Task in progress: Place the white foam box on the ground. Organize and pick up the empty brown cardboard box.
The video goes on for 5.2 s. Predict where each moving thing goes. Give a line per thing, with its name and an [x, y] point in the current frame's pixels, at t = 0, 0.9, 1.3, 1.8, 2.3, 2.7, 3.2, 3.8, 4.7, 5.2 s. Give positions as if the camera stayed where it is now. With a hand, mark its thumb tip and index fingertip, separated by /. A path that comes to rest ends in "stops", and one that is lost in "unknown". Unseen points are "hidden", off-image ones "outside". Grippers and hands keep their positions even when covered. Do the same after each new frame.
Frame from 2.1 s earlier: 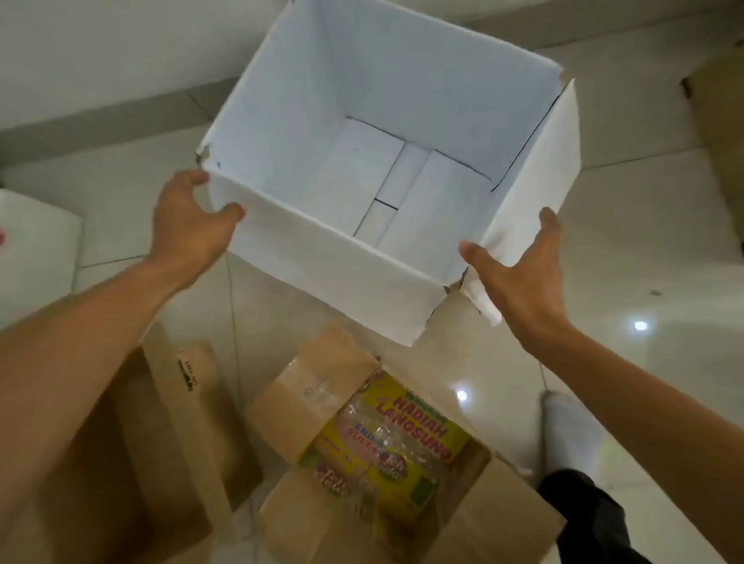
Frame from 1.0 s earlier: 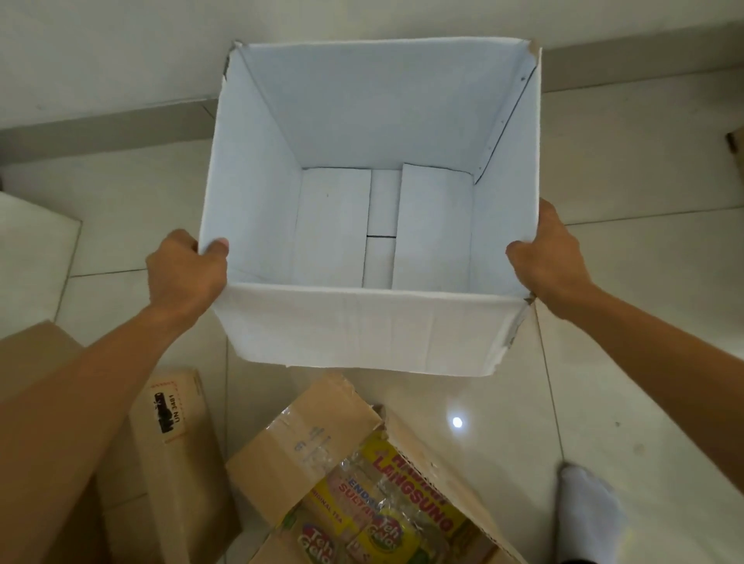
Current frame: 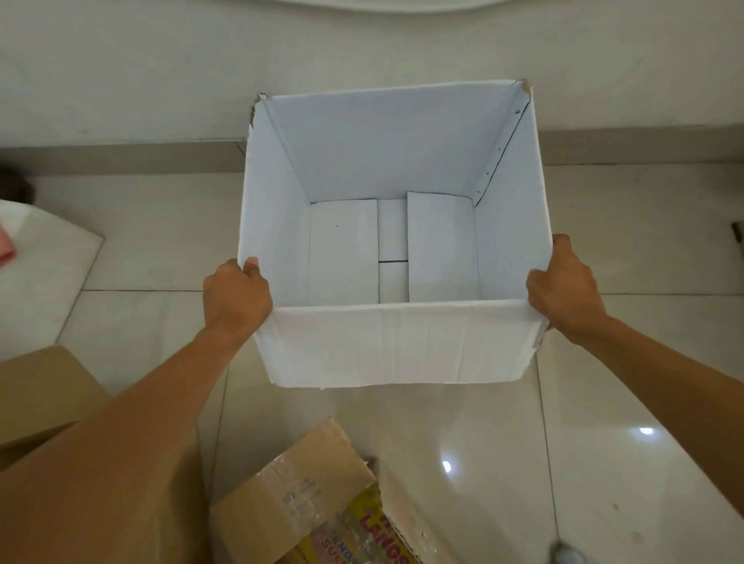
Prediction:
white box: [395, 233] [372, 364] stops
plain brown cardboard box: [70, 430] [70, 430] [70, 430] [70, 430] [7, 559] outside outside outside [25, 557] [34, 547]
left hand: [245, 253]/[241, 273] [95, 408]/[98, 366] outside outside outside outside outside outside outside outside
right hand: [538, 276]/[541, 249] [320, 427]/[366, 355] outside outside outside [75, 563]/[93, 540] [51, 490]/[58, 440] outside outside outside

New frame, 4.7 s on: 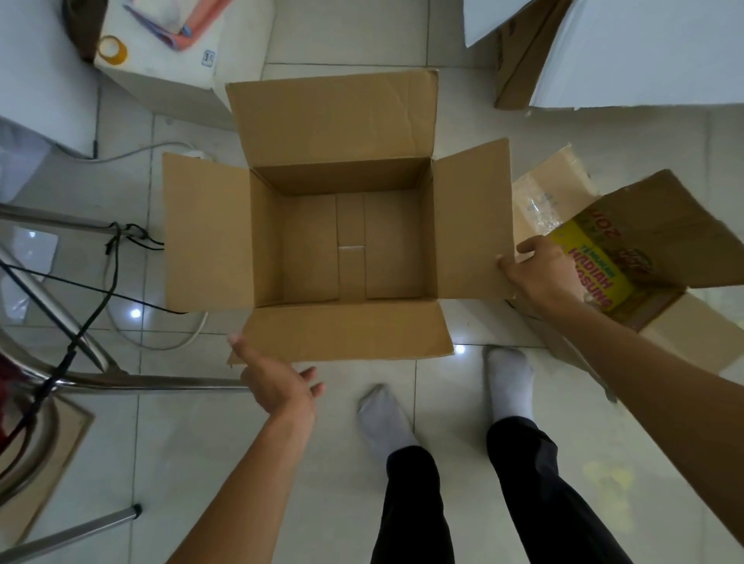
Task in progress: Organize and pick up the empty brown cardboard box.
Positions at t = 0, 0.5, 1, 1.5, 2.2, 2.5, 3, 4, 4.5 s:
cardboard box with yellow printed interior: [610, 273] [610, 273] [610, 286] [596, 286] [628, 283] [625, 283] stops
left hand: [231, 339]/[265, 347] [515, 362]/[517, 377] [566, 284]/[546, 262] [535, 307]/[511, 289] [613, 356]/[609, 374] [615, 356]/[604, 369] [603, 350]/[591, 365] [566, 315]/[579, 340] [293, 261]/[283, 263]
right hand: [500, 252]/[517, 248] [630, 334]/[635, 322] [715, 399]/outside [713, 385]/[697, 374] outside outside outside [715, 280]/[725, 263] [489, 268]/[516, 241]

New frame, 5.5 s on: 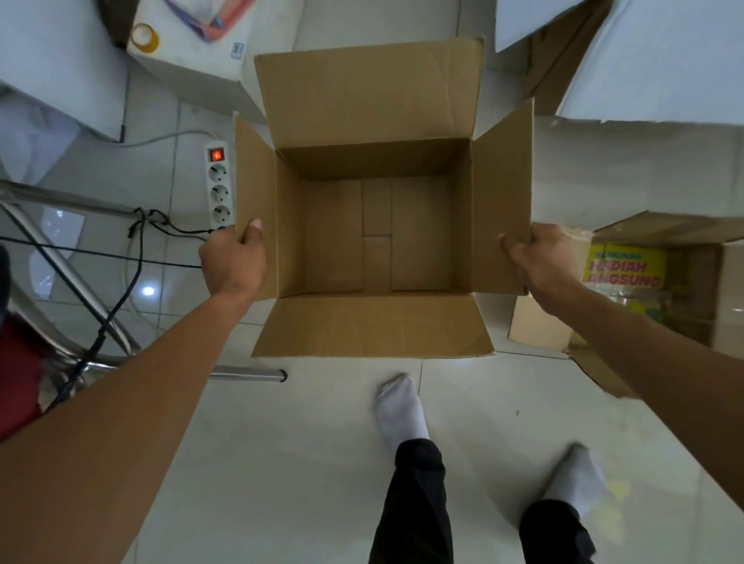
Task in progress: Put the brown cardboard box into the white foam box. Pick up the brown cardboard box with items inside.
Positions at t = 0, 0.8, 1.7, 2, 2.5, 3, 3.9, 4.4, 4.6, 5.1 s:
plain brown cardboard box: [375, 219] outside outside outside outside outside outside outside stops

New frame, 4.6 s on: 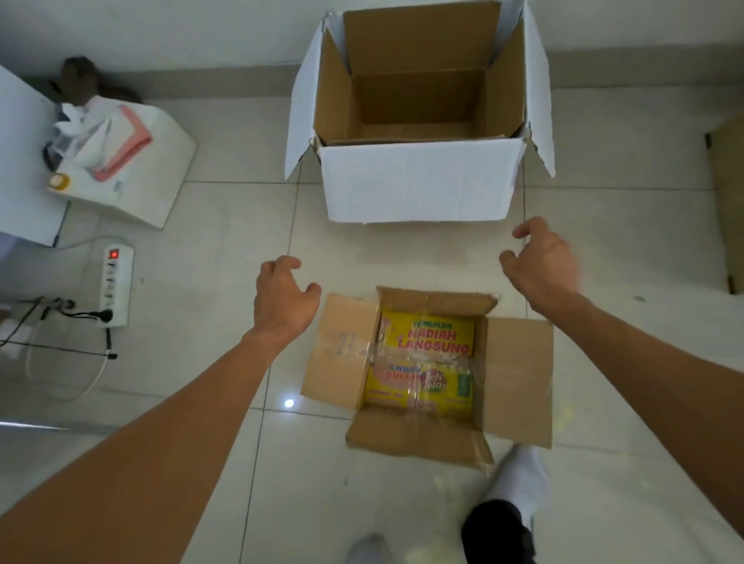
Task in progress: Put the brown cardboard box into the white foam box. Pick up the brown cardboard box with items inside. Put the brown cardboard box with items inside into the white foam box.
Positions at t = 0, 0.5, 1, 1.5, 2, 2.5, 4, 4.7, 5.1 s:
cardboard box with yellow printed interior: [424, 370] [424, 370] [426, 360] [426, 363] [426, 330] [432, 122] [409, 80] [413, 105] [411, 112]
left hand: [314, 282]/[298, 260] [326, 384]/[313, 361] [346, 383]/[314, 361] [339, 367]/[336, 372] [315, 327]/[307, 360] [263, 104]/[246, 152] [340, 71]/[336, 89] [352, 99]/[350, 115] [361, 110]/[341, 91]
right hand: [507, 251]/[516, 234] [487, 393]/[500, 375] [522, 402]/[551, 374] [520, 390]/[518, 382] [565, 345]/[555, 346] [641, 80]/[628, 100] [490, 62]/[487, 76] [481, 91]/[481, 101] [469, 100]/[485, 88]

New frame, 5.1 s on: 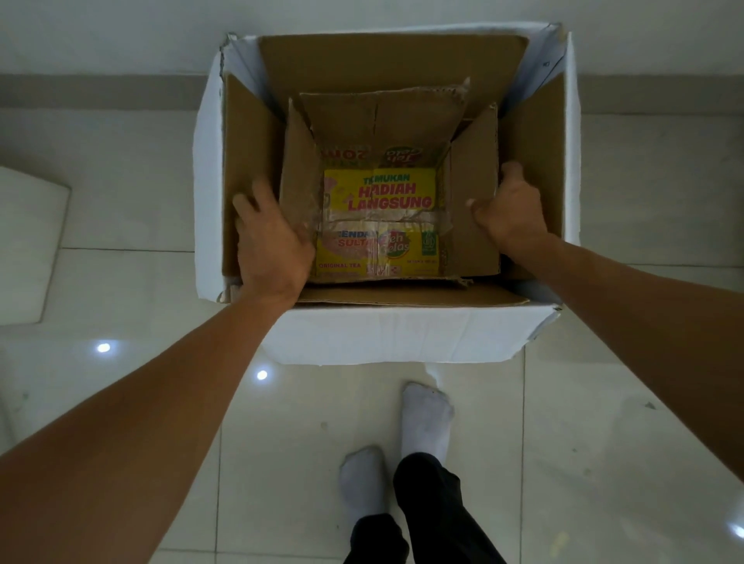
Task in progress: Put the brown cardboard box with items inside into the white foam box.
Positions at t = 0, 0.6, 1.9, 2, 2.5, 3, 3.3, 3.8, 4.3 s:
white box: [389, 198] [389, 198] [389, 198] [389, 198] [405, 202] [569, 254] [654, 271] [743, 281] outside
plain brown cardboard box: [393, 174] [393, 174] [393, 174] [393, 174] [412, 181] [612, 244] [708, 261] outside outside
cardboard box with yellow printed interior: [381, 207] [379, 203] [381, 196] [381, 196] [414, 207] [608, 265] [692, 281] outside outside
left hand: [302, 222]/[266, 188] [365, 280]/[282, 206] [278, 220]/[230, 150] [257, 207]/[189, 161] [277, 210]/[268, 223] [491, 273]/[462, 279] [585, 285]/[554, 290] [685, 294]/[657, 310] [737, 325]/[644, 299]
right hand: [470, 196]/[493, 170] [493, 263]/[480, 227] [486, 275]/[488, 239] [507, 252]/[523, 200] [575, 241]/[571, 243] outside outside outside outside

